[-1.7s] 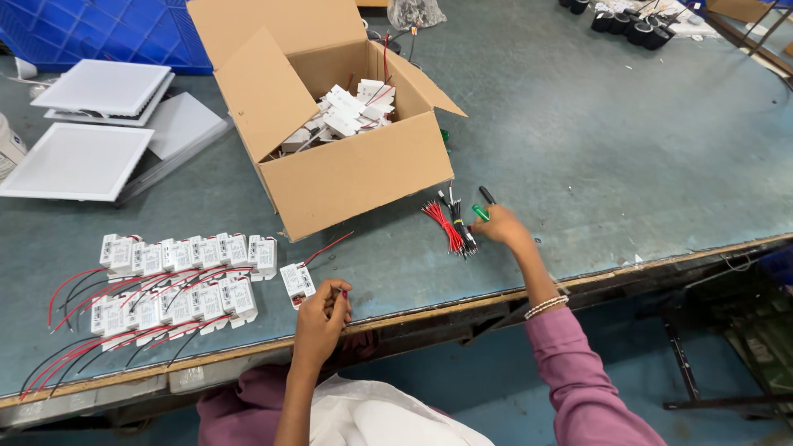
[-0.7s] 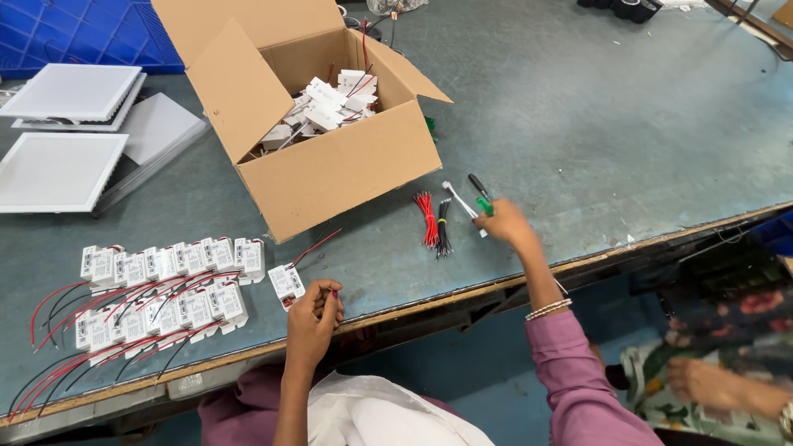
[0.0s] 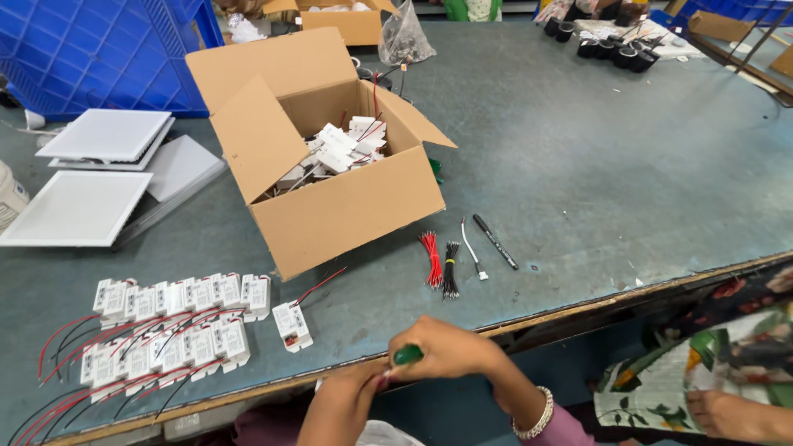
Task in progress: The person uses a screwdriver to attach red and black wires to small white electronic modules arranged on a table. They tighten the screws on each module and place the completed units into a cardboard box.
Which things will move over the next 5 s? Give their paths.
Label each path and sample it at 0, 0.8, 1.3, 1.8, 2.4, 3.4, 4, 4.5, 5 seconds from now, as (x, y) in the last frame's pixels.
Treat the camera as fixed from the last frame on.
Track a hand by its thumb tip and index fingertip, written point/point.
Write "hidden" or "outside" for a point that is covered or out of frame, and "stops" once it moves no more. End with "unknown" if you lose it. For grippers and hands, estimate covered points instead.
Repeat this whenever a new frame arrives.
green-handled screwdriver: (405, 357) (381, 355) (371, 354) (381, 344) (364, 393) (365, 324) (365, 346) (362, 334) (356, 334)
white module with red and black wires: (292, 326) (292, 326) (292, 326) (292, 326) (292, 326) (322, 356) stops
left hand: (377, 376)/(385, 362) (341, 397)/(344, 389) (333, 404)/(336, 402) (332, 406)/(335, 402) (319, 392)/(325, 391) (329, 372)/(330, 373) (326, 375)/(329, 379) stops
right hand: (393, 380)/(398, 369) (365, 381)/(366, 378) (346, 381)/(351, 383) (361, 366)/(360, 363) (333, 379)/(339, 383) (353, 346)/(344, 332) (340, 339)/(344, 335) (374, 297)/(384, 324) (366, 297)/(381, 323)

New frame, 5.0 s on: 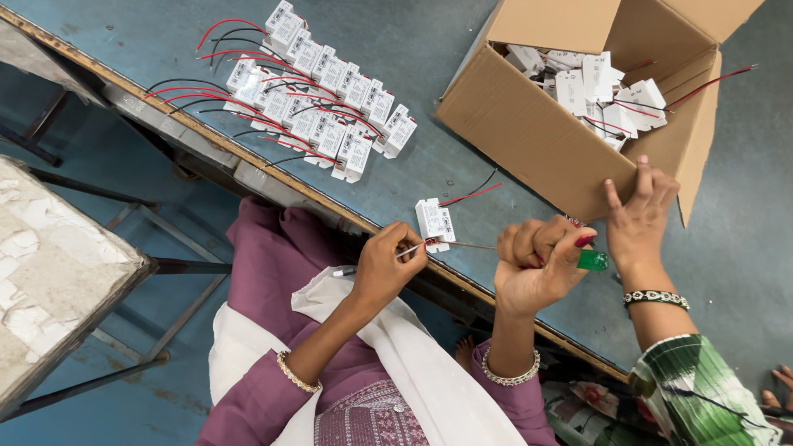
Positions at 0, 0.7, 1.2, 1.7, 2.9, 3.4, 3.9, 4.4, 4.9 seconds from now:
right hand: (593, 240)/(550, 263) (592, 238)/(549, 261) (567, 225)/(537, 256) (559, 227)/(532, 258) (582, 233)/(549, 265) (565, 215)/(543, 252) (574, 217)/(547, 251) (564, 213)/(544, 250) (560, 213)/(541, 252)

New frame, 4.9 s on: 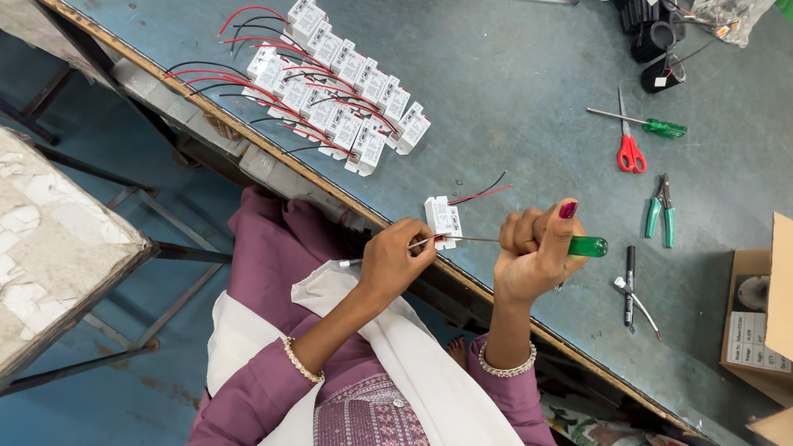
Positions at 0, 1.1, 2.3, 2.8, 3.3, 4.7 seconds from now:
right hand: (575, 209)/(552, 249) (591, 213)/(563, 250) (569, 211)/(552, 250) (568, 214)/(549, 251) (557, 212)/(542, 254) (557, 214)/(543, 255)

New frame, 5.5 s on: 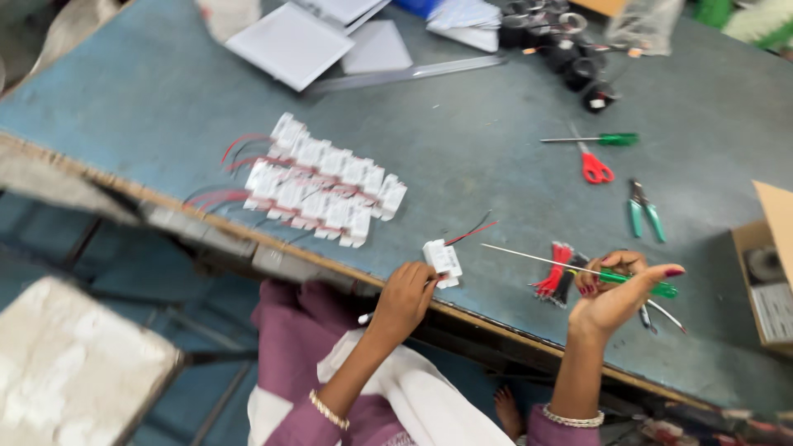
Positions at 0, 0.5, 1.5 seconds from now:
green-handled screwdriver: (589, 271) (524, 262) (517, 235)
white connector wire: (396, 300) (415, 298) (416, 286)
right hand: (667, 273)/(610, 273) (512, 273)/(514, 260) (503, 267)/(510, 248)

